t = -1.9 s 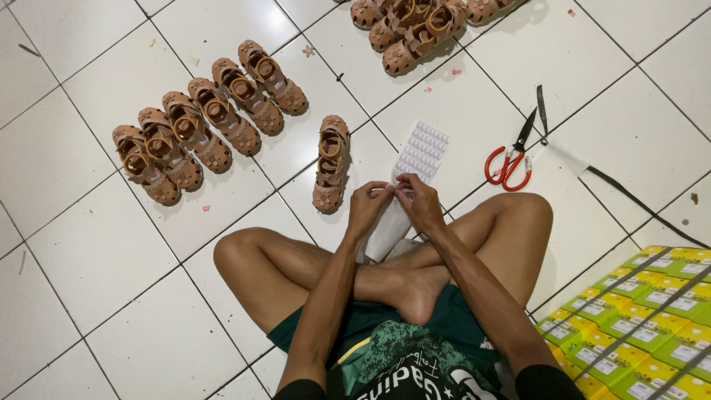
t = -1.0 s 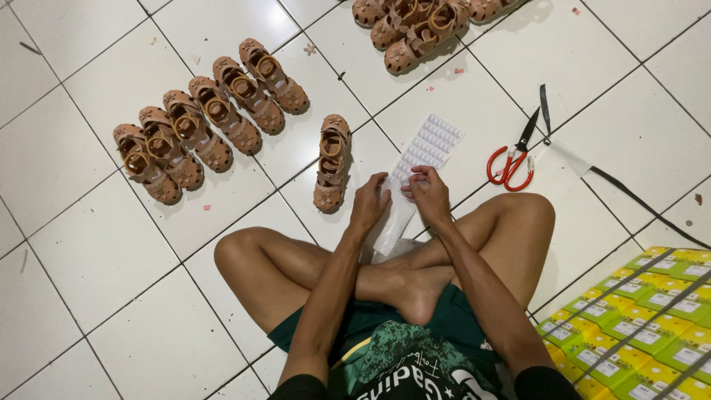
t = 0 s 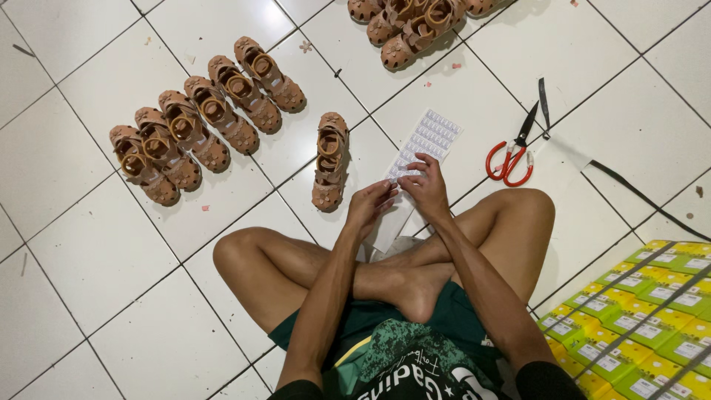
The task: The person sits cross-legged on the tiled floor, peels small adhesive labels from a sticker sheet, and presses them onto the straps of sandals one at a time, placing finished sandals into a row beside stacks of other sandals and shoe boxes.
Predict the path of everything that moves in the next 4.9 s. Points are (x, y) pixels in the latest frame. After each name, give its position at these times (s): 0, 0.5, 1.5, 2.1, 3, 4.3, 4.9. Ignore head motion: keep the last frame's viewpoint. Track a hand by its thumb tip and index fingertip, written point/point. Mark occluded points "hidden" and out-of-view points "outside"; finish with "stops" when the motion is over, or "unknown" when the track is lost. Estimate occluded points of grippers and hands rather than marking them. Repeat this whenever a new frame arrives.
tan child's sandal: (328, 187) (328, 187) (328, 187) (328, 187) (311, 192) (338, 169) (338, 170)
small adhesive label: hidden hidden (397, 180) hidden hidden (349, 169) (340, 174)
left hand: (384, 183)/(392, 182) (386, 208)/(388, 196) (393, 213)/(392, 200) (364, 196)/(342, 178) (298, 201)/(298, 168) (347, 192)/(342, 178) (345, 201)/(348, 186)
right hand: (401, 179)/(416, 155) (400, 175)/(411, 147) (397, 176)/(404, 152) (411, 162)/(423, 146) (336, 169)/(339, 145) (359, 168)/(360, 162) (345, 171)/(357, 174)

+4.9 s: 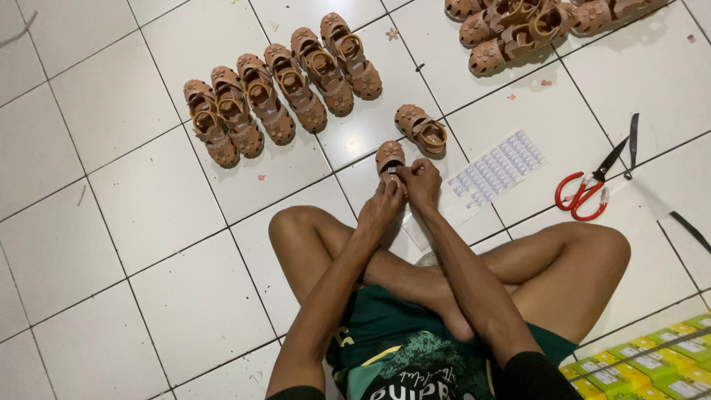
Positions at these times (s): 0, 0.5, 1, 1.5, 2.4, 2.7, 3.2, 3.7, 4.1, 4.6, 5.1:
tan child's sandal: (391, 166) (395, 167) (395, 167) (395, 167) (395, 166) (395, 164) (395, 159) (405, 152) (400, 163) (404, 175) (404, 179)
left hand: (390, 198)/(397, 183) (395, 199)/(401, 189) (394, 199)/(400, 191) (394, 200)/(399, 192) (396, 203)/(400, 185) (402, 198)/(402, 181) (395, 197)/(399, 172) (401, 180)/(391, 156) (391, 181)/(394, 166) (398, 196)/(396, 172) (398, 205)/(400, 178)
right hand: (398, 168)/(409, 173) (401, 168)/(413, 174) (401, 169)/(412, 176) (401, 169)/(413, 178) (401, 170)/(412, 177) (405, 166)/(419, 172) (396, 161)/(411, 153) (416, 153)/(417, 144) (427, 161)/(421, 146) (436, 161)/(425, 145) (436, 167)/(428, 147)

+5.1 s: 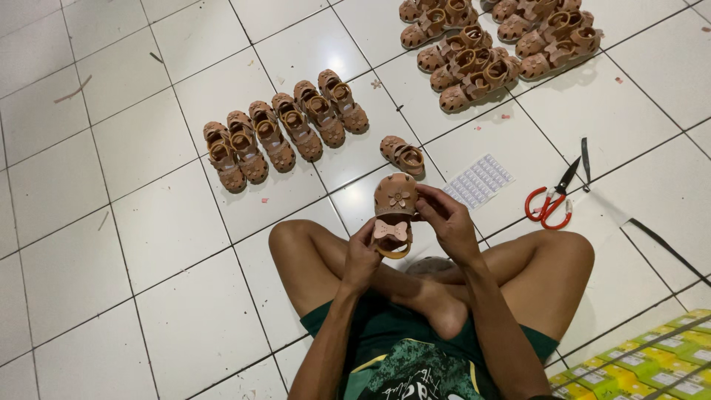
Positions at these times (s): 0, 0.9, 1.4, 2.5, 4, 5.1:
tan child's sandal: (393, 213) (401, 225) (402, 226) (422, 250) (371, 221) (195, 173)
left hand: (390, 239)/(391, 215) (367, 243)/(360, 231) (377, 250)/(372, 233) (410, 268)/(399, 257) (362, 249)/(342, 231) (213, 180)/(220, 180)
right hand: (419, 202)/(413, 186) (439, 225)/(423, 192) (432, 227)/(429, 191) (439, 234)/(443, 213) (418, 213)/(410, 185) (352, 265)/(355, 244)

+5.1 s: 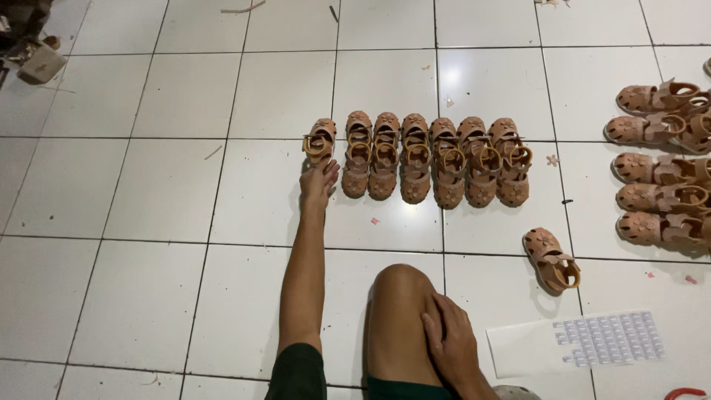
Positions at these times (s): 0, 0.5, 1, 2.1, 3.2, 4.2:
white sticker sheet: (575, 343) (575, 343) (575, 343) (575, 343) (554, 307) (550, 314)
tan child's sandal: (320, 142) (331, 142) (346, 132) stops
tan child's sandal: (550, 260) (550, 260) (550, 260) (548, 278) (490, 247) (490, 247)
left hand: (327, 154)/(331, 156) (328, 159)/(333, 174) (433, 254)/(432, 238) (495, 266)/(513, 258) (506, 300)/(507, 280) (526, 314)/(535, 305)
right hand: (425, 317)/(436, 296) (426, 318)/(439, 300) (378, 335)/(382, 300) (535, 318)/(558, 301) (547, 328)/(560, 314) (543, 324)/(560, 312)

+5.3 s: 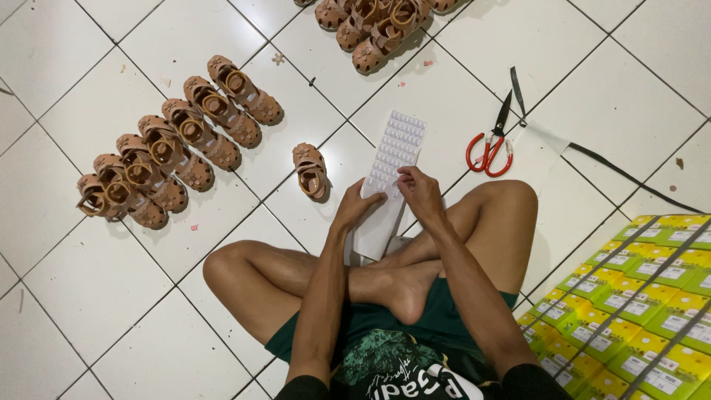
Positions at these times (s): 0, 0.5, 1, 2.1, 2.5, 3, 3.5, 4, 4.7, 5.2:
white sticker sheet: (390, 182) (390, 181) (394, 177) (390, 166) stops
tan child's sandal: (311, 171) (311, 171) (311, 171) (322, 173) (323, 174) (321, 173) (323, 173) (325, 173) (324, 170) (308, 192)
left hand: (382, 195)/(380, 185) (383, 188)/(382, 186) (382, 182)/(373, 163) (333, 208)/(334, 193) (337, 212)/(336, 191) (335, 210)/(335, 194) (336, 207)/(336, 189) (335, 203)/(334, 182) (342, 202)/(322, 179) (294, 216)/(322, 184)
right hand: (399, 182)/(400, 170) (402, 182)/(403, 168) (409, 174)/(416, 162) (332, 175)/(346, 174) (335, 176)/(349, 176) (334, 175)/(348, 175) (334, 175)/(347, 176) (335, 175)/(351, 164) (350, 175)/(345, 162) (321, 229)/(335, 188)

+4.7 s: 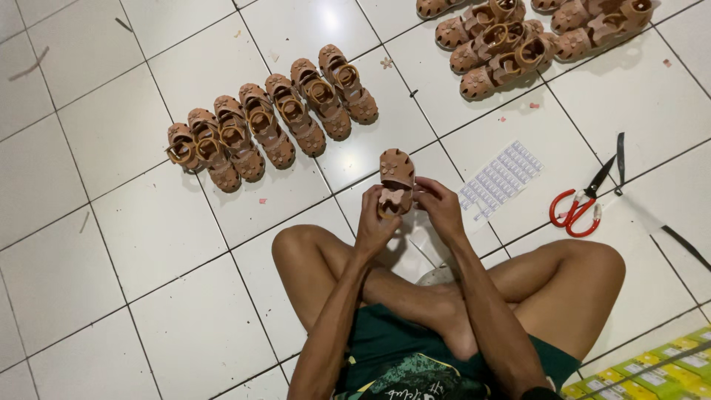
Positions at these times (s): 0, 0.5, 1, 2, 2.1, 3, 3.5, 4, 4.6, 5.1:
white sticker sheet: (478, 198) (478, 198) (478, 198) (478, 198) (478, 198) (478, 198) (478, 198) (478, 198) (478, 198) (483, 175)
tan child's sandal: (396, 182) (395, 206) (375, 245) (204, 183) (208, 185) (197, 180) (197, 175) (188, 172) (187, 164) (187, 164)
left hand: (399, 217)/(386, 189) (362, 220)/(396, 196) (351, 254)/(343, 204) (216, 189)/(207, 178) (219, 192)/(213, 180) (207, 189)/(211, 179) (216, 181)/(196, 182) (222, 180)/(195, 187) (332, 195)/(320, 179) (414, 222)/(409, 209)
right hand: (415, 194)/(414, 179) (393, 242)/(421, 207) (409, 223)/(402, 196) (331, 287)/(329, 253) (332, 288)/(330, 255) (339, 291)/(338, 259) (337, 290)/(336, 258) (328, 285)/(330, 255) (363, 259)/(362, 235) (455, 209)/(473, 188)

